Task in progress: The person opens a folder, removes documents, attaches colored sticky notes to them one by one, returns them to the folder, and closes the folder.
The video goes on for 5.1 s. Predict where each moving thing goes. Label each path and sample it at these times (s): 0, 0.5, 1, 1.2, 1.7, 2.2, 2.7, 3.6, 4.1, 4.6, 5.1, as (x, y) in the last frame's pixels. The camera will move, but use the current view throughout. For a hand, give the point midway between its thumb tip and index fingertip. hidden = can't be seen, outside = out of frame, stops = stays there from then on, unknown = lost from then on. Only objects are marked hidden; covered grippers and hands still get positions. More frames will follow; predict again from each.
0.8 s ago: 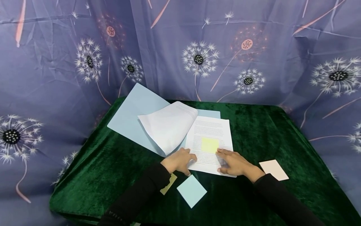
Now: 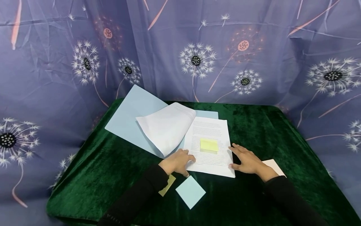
printed white page with yellow sticky note: (208, 145) (208, 145) (208, 145) (208, 145) (208, 144) (209, 138) (209, 138) (201, 132) (192, 123) (179, 118) (164, 122)
left hand: (194, 170) (194, 171) (195, 167) (195, 167) (194, 165) (195, 159) (192, 160) (187, 152) (178, 147) (169, 144) (158, 142)
right hand: (231, 157) (238, 159) stops

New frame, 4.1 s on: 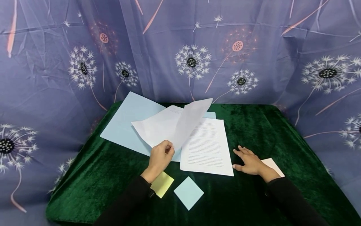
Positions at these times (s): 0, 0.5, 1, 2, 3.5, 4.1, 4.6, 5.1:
printed white page with yellow sticky note: (188, 124) (176, 119) (161, 124) (161, 128) stops
pink sticky note pad: (272, 166) (272, 166) (272, 166) (272, 166) (272, 166) (272, 166) (265, 169) (266, 169)
left hand: (174, 148) (165, 146) (155, 143) (154, 150) (183, 174) stops

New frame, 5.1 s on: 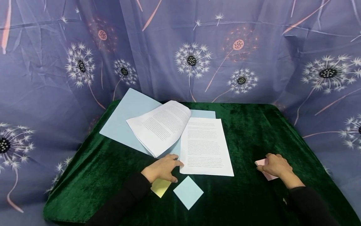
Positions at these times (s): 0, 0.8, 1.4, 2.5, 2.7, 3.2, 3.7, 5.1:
pink sticky note pad: (266, 169) (237, 154) (203, 163) (194, 167) (195, 167) (196, 167) (193, 163) (195, 168)
left hand: (182, 174) (184, 172) (193, 162) (197, 166) (196, 165) (197, 165) (194, 163) (194, 158)
right hand: (265, 161) (236, 153) (209, 168) (200, 174) (202, 165) (200, 162) (205, 159) (209, 155)

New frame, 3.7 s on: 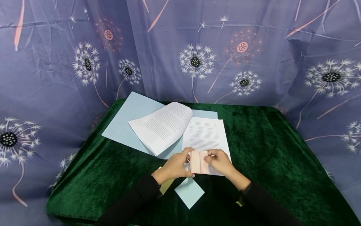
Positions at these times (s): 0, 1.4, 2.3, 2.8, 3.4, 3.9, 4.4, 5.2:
single pink sticky note: (206, 161) (208, 160) (207, 156) (209, 154) (209, 154) (209, 154) (210, 154) (212, 153)
left hand: (196, 163) (196, 158) (193, 159) (192, 159) (191, 159) (191, 160) (190, 160) (186, 161)
right hand: (208, 159) (212, 155) (211, 153) (214, 152) (216, 151) (217, 151) (219, 151) (221, 151)

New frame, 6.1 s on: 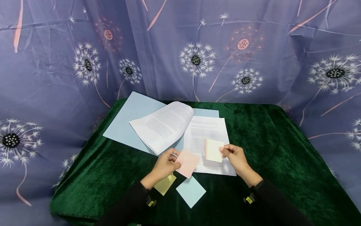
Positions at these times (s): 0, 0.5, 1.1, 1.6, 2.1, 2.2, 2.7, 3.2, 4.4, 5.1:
pink sticky note pad: (187, 164) (168, 170) (146, 169) (136, 170) stops
single pink sticky note: (214, 151) (213, 147) (209, 139) (207, 138) (206, 142) (206, 142) (207, 144) stops
left hand: (182, 161) (165, 166) (143, 167) (132, 167) (131, 168) (131, 168) (131, 168) (132, 168) (187, 163) (192, 166)
right hand: (222, 149) (221, 147) (217, 141) (214, 139) (212, 144) (212, 145) (212, 150) (209, 153) stops

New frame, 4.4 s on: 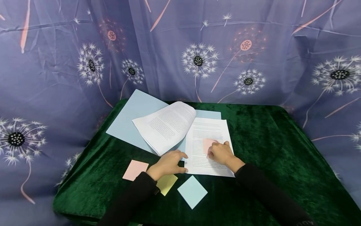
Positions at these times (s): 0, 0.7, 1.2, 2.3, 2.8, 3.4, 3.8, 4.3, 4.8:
right hand: (211, 155) (211, 156) (203, 147) (204, 148) (211, 148) (218, 148) (219, 149) (207, 145) (201, 149)

